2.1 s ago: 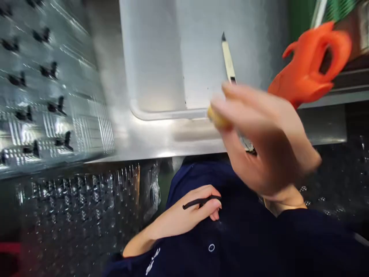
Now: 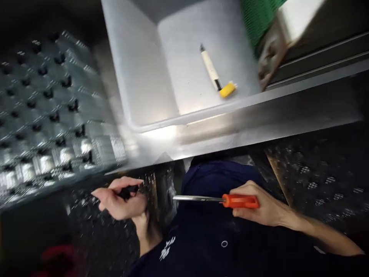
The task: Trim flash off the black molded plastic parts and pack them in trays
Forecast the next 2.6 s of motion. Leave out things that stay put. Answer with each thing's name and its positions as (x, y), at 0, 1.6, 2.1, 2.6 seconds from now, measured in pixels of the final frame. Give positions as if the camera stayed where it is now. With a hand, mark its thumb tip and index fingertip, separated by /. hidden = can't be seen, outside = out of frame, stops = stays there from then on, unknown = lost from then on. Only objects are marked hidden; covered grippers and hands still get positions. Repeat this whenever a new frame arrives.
orange air blow gun: (239, 202) hidden (177, 105) (177, 105)
curved black plastic part: (129, 191) (194, 183) (169, 200) (185, 188)
left hand: (99, 186)/(138, 185) (199, 183)/(214, 174) (154, 205)/(195, 171) (174, 199)/(215, 174)

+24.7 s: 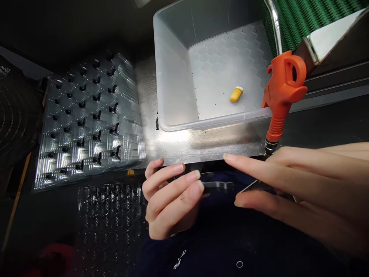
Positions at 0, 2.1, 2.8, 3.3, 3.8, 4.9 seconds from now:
cream utility knife: (262, 187) (234, 173) (241, 157) (262, 152) (264, 158) (247, 157)
curved black plastic part: (205, 185) (209, 188) (211, 170) (218, 169) (223, 175) (216, 178)
left hand: (205, 177)/(199, 178) (222, 199)/(206, 198) unknown
right hand: (242, 191)/(219, 161) (209, 200)/(192, 168) (200, 182)/(206, 159) (216, 178)/(223, 150) (218, 186)/(220, 157) (216, 178)/(209, 159)

